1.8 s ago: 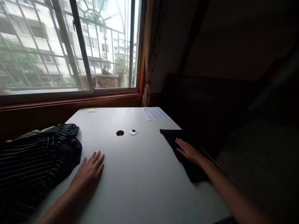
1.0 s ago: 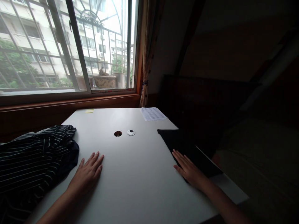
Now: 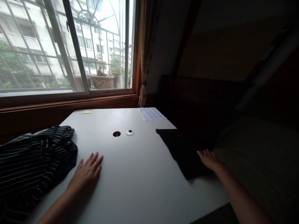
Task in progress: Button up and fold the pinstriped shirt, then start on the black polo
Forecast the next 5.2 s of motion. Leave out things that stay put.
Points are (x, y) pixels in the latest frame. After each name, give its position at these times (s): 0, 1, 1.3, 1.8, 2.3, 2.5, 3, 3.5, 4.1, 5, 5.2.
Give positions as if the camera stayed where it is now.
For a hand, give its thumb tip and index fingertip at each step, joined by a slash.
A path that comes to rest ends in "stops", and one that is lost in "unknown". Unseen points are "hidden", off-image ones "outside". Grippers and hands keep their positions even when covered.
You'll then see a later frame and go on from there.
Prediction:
right hand: (197, 149)/(200, 146) (170, 154)/(167, 146) (170, 153)/(168, 144) (178, 149)/(177, 142) (182, 149)/(183, 143) (183, 151)/(185, 145) (189, 159)/(193, 151) (193, 161)/(198, 154) (168, 158)/(170, 147) (188, 156)/(187, 156) (188, 156)/(187, 158)

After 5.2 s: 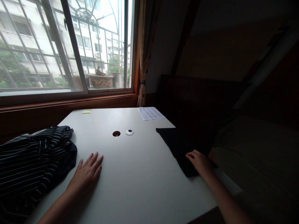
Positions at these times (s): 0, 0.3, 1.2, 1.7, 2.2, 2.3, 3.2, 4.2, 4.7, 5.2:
black pinstriped shirt: (32, 161) (32, 161) (32, 161) (32, 161) (32, 161) (32, 161) (32, 161) (32, 161) (32, 161) (24, 169)
right hand: (188, 155)/(187, 157) (187, 155)/(186, 157) (184, 148)/(187, 143) (183, 148)/(188, 144) (173, 152)/(171, 144) (170, 155)/(168, 145) (174, 157)/(169, 148) (166, 170)/(164, 155) (143, 159)/(141, 150) (146, 159)/(142, 152)

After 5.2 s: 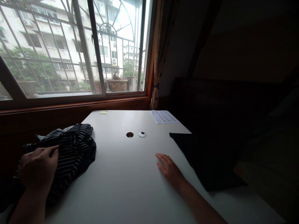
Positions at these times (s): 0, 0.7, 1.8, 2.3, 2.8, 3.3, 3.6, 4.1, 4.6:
black pinstriped shirt: (60, 157) (77, 156) (109, 160) (140, 156) (132, 166) (131, 169) (134, 167) (134, 165) (135, 181)
left hand: (57, 150)/(55, 147) (121, 165)/(123, 166) (137, 195)/(146, 187) (128, 172)/(133, 160) (119, 162)/(118, 150) (126, 169)/(129, 157) (128, 178)/(138, 174) (123, 173)/(134, 171) (110, 157)/(113, 147)
right hand: (160, 163)/(155, 155) (160, 164)/(154, 158) (167, 158)/(162, 157) (199, 165)/(195, 163) (159, 208)/(150, 209) (139, 156)/(135, 148) (131, 142)/(124, 137) (132, 144)/(127, 142) (156, 160)/(153, 157)

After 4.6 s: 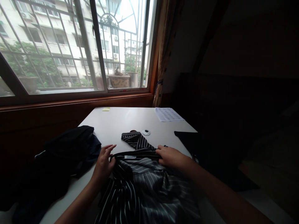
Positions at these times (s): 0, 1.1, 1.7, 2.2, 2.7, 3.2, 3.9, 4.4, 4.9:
black pinstriped shirt: (140, 182) (144, 179) (149, 199) (126, 171) (126, 177) (133, 176) (139, 178) (136, 177) (136, 174)
left hand: (114, 156)/(116, 146) (104, 144)/(104, 144) (149, 162)/(153, 152) unknown
right hand: (161, 160)/(158, 157) (196, 136)/(197, 137) (158, 158)/(150, 150) (147, 157)/(147, 159) (150, 171)/(149, 178) (183, 138)/(182, 137) (163, 145)/(161, 145) (139, 148)/(139, 139) (142, 148)/(140, 141)

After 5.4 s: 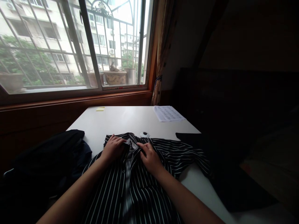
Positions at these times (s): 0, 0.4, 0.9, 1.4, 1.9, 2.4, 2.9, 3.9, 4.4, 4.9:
black pinstriped shirt: (133, 182) (132, 178) (131, 176) (132, 175) (132, 176) (132, 177) (132, 177) stops
left hand: (125, 146)/(128, 143) (126, 144)/(128, 143) (126, 144)/(128, 144) (125, 143)/(128, 144) (125, 144)/(128, 144) (127, 151)/(131, 151) (127, 157)/(132, 152) (129, 154)/(131, 153) (135, 156)/(135, 154) (135, 155)/(135, 151)
right hand: (141, 151)/(137, 144) (147, 148)/(143, 144) (145, 147)/(145, 141) (145, 152)/(146, 138) (146, 149)/(141, 145) (143, 148)/(143, 144) (144, 148)/(144, 143) (144, 149)/(144, 144) (139, 154)/(137, 148) (139, 155)/(139, 147)

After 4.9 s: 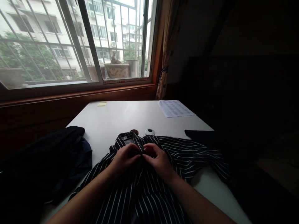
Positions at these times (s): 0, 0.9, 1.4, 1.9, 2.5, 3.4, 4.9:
left hand: (140, 156)/(139, 151) (140, 157)/(139, 155) (140, 157)/(138, 159) stops

